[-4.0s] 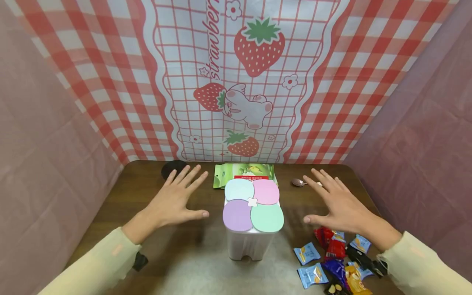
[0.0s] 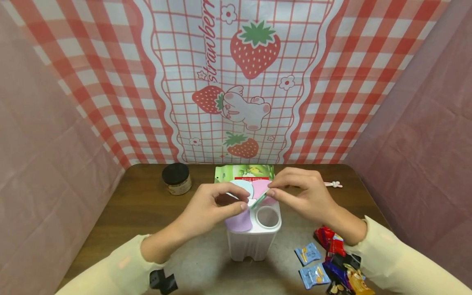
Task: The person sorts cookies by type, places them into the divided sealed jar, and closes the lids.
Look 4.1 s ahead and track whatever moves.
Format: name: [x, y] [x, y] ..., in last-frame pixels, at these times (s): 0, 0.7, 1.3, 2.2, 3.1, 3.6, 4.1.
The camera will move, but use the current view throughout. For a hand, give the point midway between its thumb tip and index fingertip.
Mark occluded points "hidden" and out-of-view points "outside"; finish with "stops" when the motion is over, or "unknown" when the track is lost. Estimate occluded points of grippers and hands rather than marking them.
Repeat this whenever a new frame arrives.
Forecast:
red cookie packet: [324, 236] [324, 236] [324, 236] [324, 236] [319, 232] [307, 211] [288, 199]
right hand: [269, 191] [266, 190] [305, 202] [320, 228] [322, 230] [315, 210] [303, 196]

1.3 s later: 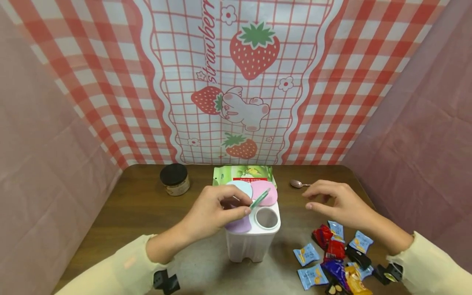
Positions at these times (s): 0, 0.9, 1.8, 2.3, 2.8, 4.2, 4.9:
red cookie packet: [322, 236] [322, 236] [318, 232] [307, 212] [290, 199] [267, 211] [266, 212]
right hand: [304, 202] [319, 228] [321, 230] [314, 211] [302, 196] [272, 213] [271, 221]

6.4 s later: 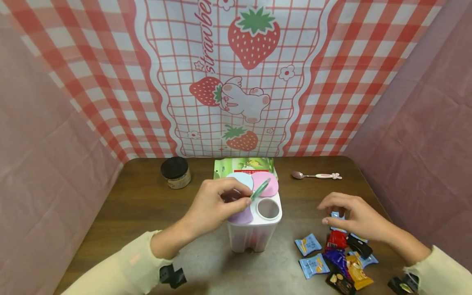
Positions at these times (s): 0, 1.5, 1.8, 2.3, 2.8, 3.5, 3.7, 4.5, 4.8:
red cookie packet: [337, 239] [336, 238] [335, 239] [329, 226] [307, 204] [288, 195] [281, 196] [268, 205] [268, 207]
right hand: [320, 216] [334, 235] [334, 235] [328, 222] [312, 202] [291, 193] [286, 195] [272, 206] [274, 207]

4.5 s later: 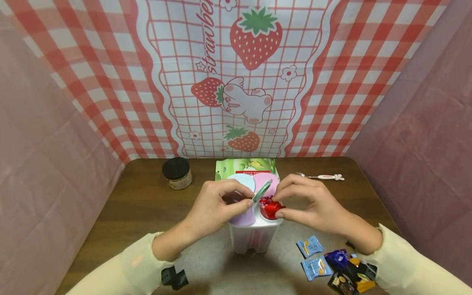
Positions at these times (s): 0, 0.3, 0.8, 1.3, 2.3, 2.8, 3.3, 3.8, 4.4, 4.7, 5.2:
dark purple-blue cookie packet: [338, 259] [338, 259] [338, 259] [338, 259] [338, 259] [337, 257] [337, 256] [338, 255] [336, 254] [333, 246] [326, 220]
right hand: [274, 207] [276, 209] [274, 218] [289, 210] [337, 252] [336, 258] [333, 256] [331, 252] [330, 249] [328, 240] [325, 213]

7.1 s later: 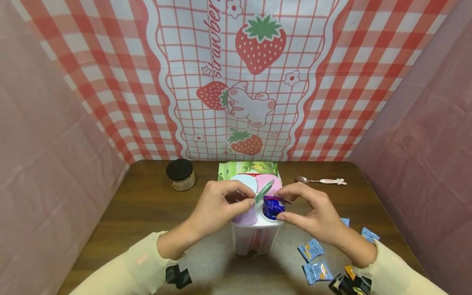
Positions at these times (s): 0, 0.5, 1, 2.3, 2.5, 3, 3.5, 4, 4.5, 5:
mint green flip lid: [264, 191] [264, 191] [264, 191] [265, 191] [265, 191] [267, 195] [270, 205] [271, 211] stops
left hand: [255, 200] [254, 200] [254, 199] [253, 199] [254, 199] [246, 196] [237, 190] [234, 191] [236, 196] [237, 195]
right hand: [277, 207] [274, 212] [274, 219] [278, 179] [275, 181] [279, 188] [286, 202] [287, 210] [282, 195] [279, 194]

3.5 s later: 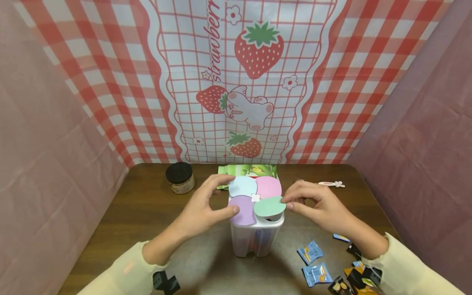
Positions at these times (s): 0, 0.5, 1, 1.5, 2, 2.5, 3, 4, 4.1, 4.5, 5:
mint green flip lid: [269, 206] [270, 212] [271, 212] [269, 212] [269, 211] [269, 212] [269, 212] [270, 211] [270, 211] [264, 213] [247, 210]
left hand: [236, 192] [233, 193] [236, 197] [237, 197] [237, 197] [235, 198] [224, 208] [227, 234] [227, 234] [225, 224] [220, 203]
right hand: [285, 203] [285, 212] [281, 197] [278, 195] [275, 197] [275, 197] [282, 191] [280, 193] [281, 194] [288, 199] [287, 211]

